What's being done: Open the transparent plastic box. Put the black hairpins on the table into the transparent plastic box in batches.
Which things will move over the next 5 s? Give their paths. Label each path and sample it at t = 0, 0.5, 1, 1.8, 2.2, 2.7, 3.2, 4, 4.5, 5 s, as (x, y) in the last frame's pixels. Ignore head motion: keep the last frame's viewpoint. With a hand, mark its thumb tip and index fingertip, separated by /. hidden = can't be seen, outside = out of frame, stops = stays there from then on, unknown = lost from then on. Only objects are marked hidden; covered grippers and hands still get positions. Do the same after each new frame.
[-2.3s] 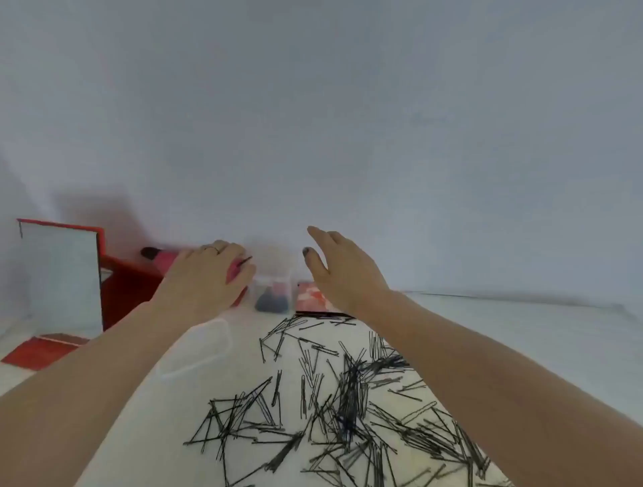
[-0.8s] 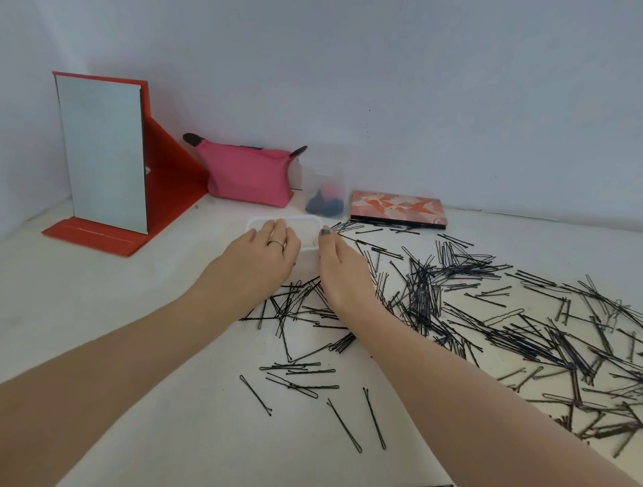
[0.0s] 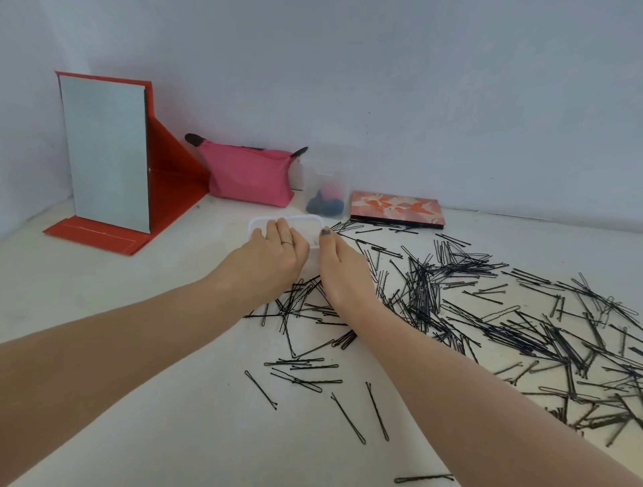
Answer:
transparent plastic box with hinged lid: (295, 241) (293, 240) (290, 242) (283, 237) (286, 234) (285, 234) (286, 237) (288, 238) (285, 235) (280, 231)
bunch of black hairpins: hidden hidden hidden hidden (358, 333) (358, 333) (354, 329) (337, 320) (288, 219) (276, 261)
left hand: (276, 248)/(277, 232) (281, 243)/(273, 231) (288, 238)/(289, 224) (259, 238)/(252, 191) (257, 233)/(255, 204) (258, 232)/(252, 204) (264, 233)/(256, 205) (265, 233)/(259, 206) (263, 232)/(260, 202) (250, 230)/(248, 200)
right hand: (328, 228)/(319, 257) (331, 226)/(316, 253) (332, 225)/(315, 233) (330, 225)/(318, 249) (358, 230)/(353, 231) (364, 338)/(332, 291) (359, 328)/(328, 299) (353, 311)/(333, 309) (309, 217)/(288, 215) (348, 228)/(335, 218)

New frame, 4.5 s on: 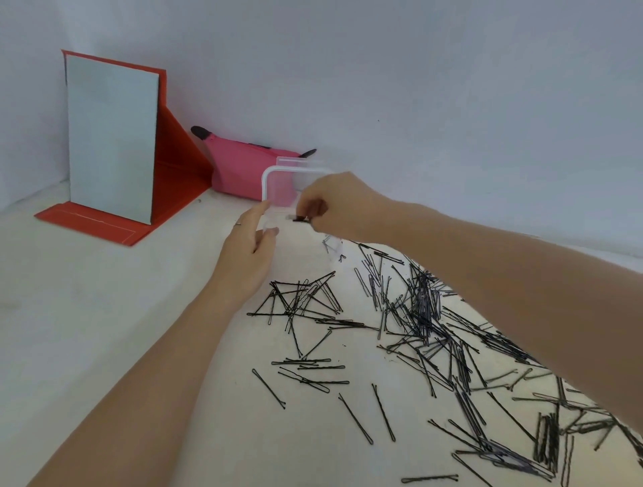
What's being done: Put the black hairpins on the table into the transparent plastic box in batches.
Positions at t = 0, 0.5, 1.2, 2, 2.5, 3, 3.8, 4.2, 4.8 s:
bunch of black hairpins: (302, 219) (290, 260) (290, 260) (290, 260) (290, 260) (290, 260) hidden hidden hidden
bunch of black hairpins: hidden hidden (338, 280) (339, 310) (334, 315) (294, 227) (299, 250) stops
left hand: (271, 230)/(269, 200) (257, 227)/(257, 197) (254, 225)/(251, 197) (262, 228)/(258, 198) (266, 227)/(264, 197) (264, 232)/(267, 199) (267, 223)/(268, 202) (268, 225)/(278, 212) (268, 226)/(277, 213)
right hand: (320, 218)/(298, 215) (355, 232)/(341, 220) (346, 269)/(331, 244) (342, 313)/(319, 292) (352, 305)/(330, 309) (319, 219)/(302, 224) (319, 306)/(303, 298) (312, 326)/(295, 302) (348, 343)/(333, 278)

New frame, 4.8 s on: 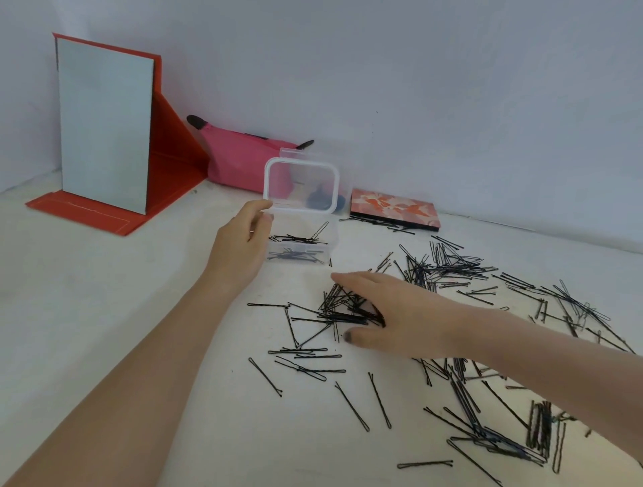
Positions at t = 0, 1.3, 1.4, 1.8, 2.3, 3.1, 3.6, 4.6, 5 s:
bunch of black hairpins: (354, 306) (340, 316) (341, 316) (321, 214) (298, 241) hidden hidden hidden hidden
bunch of black hairpins: hidden hidden hidden hidden hidden (390, 295) (377, 297) (357, 305) (351, 278)
left hand: (265, 216)/(275, 204) (266, 216)/(272, 203) (265, 215)/(272, 204) (267, 215)/(274, 203) (263, 215)/(272, 202) (305, 239)/(289, 204) stops
right hand: (345, 333)/(330, 269) (353, 308)/(329, 309) (354, 308)/(330, 311) (335, 222)/(318, 216) (313, 215)/(296, 217) (405, 262)/(399, 241) (352, 323)/(364, 257) (371, 303)/(350, 286) (372, 283)/(355, 278)

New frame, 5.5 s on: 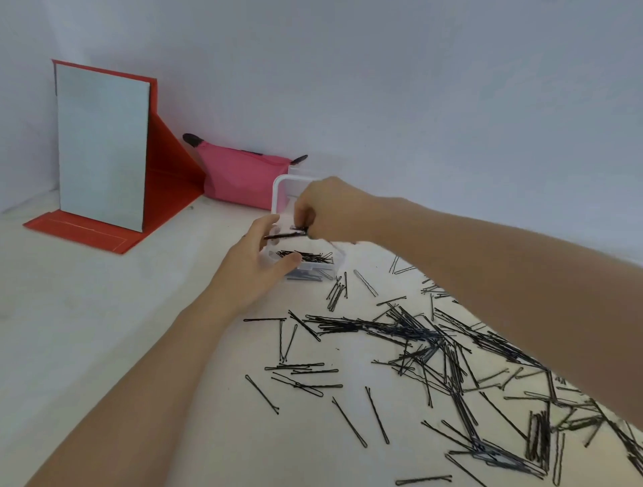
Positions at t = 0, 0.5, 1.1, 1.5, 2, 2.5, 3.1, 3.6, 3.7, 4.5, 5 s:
bunch of black hairpins: (292, 234) (305, 256) hidden hidden hidden hidden hidden hidden hidden hidden hidden
bunch of black hairpins: hidden hidden hidden hidden hidden (393, 330) (410, 333) (405, 332) (403, 331) (398, 318) (328, 221)
bunch of black hairpins: hidden hidden hidden hidden hidden (337, 328) (337, 328) (348, 326) (341, 327) (343, 330) (316, 298)
left hand: (300, 253)/(281, 216) (298, 254)/(287, 235) (295, 254)/(290, 249) (297, 253)/(287, 246) (297, 253)/(287, 256) (298, 251)/(287, 246) (340, 322)/(335, 277) (347, 327)/(345, 316) (349, 332)/(345, 311) (339, 322)/(333, 317) (317, 296)/(312, 294)
right hand: (318, 223)/(299, 226) (371, 235)/(357, 231) (347, 296)/(331, 285) (319, 306)/(299, 287) (316, 249)/(319, 272) (365, 253)/(359, 246) (394, 355)/(383, 288) (398, 343)/(375, 297) (400, 342)/(377, 299) (410, 326)/(390, 320) (335, 227)/(324, 220)

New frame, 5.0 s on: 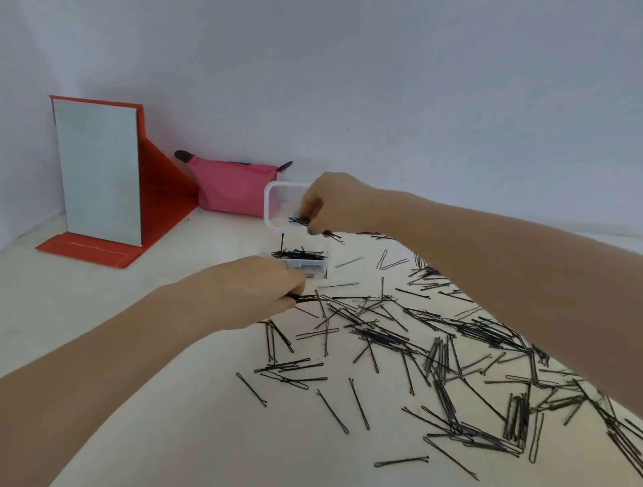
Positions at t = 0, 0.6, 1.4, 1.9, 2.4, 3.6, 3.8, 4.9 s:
bunch of black hairpins: (308, 224) (297, 255) hidden hidden hidden hidden hidden hidden
bunch of black hairpins: (300, 298) (311, 239) (300, 255) hidden hidden hidden hidden hidden
bunch of black hairpins: hidden hidden hidden hidden (391, 341) (412, 349) (413, 348) (398, 350)
bunch of black hairpins: hidden hidden hidden hidden hidden (335, 337) (339, 334) (350, 344)
left hand: (301, 296)/(296, 294) (308, 240)/(307, 238) (290, 245)/(297, 253) (290, 386)/(289, 299) (309, 452)/(297, 318) (348, 392)/(348, 303) (340, 361)/(349, 312) (335, 341)/(342, 339)
right hand: (315, 229)/(306, 224) (364, 209)/(339, 207) (311, 252)/(325, 272) (363, 311)/(358, 291) (471, 367)/(448, 318) (412, 388)/(383, 310) (408, 375)/(383, 313) (408, 344)/(384, 344)

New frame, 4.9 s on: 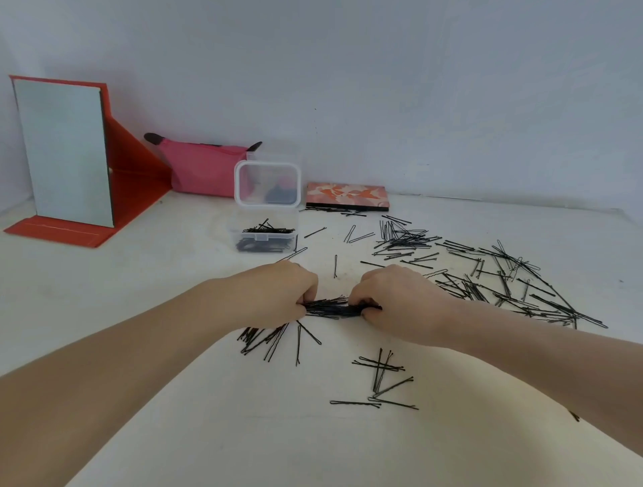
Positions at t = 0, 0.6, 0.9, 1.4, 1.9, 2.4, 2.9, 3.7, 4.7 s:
bunch of black hairpins: (357, 308) (366, 310) (379, 305) (372, 243) (260, 193) (262, 227) hidden hidden hidden
bunch of black hairpins: (314, 307) (316, 304) (332, 306) (323, 288) (239, 260) (262, 196) (270, 229) hidden hidden
left hand: (301, 305)/(307, 303) (319, 307)/(319, 296) (321, 305)/(318, 303) (311, 290)/(300, 292) (232, 263)/(221, 266) (249, 198)/(235, 200) (257, 218)/(262, 212) (255, 222)/(250, 220) (260, 220)/(265, 221)
right hand: (367, 303)/(346, 305) (377, 302)/(359, 305) (389, 300)/(374, 307) (379, 252)/(368, 248) (278, 196)/(270, 201) (305, 189)/(289, 195) (300, 209)/(291, 199) (286, 228)/(277, 224) (303, 203)/(294, 207)

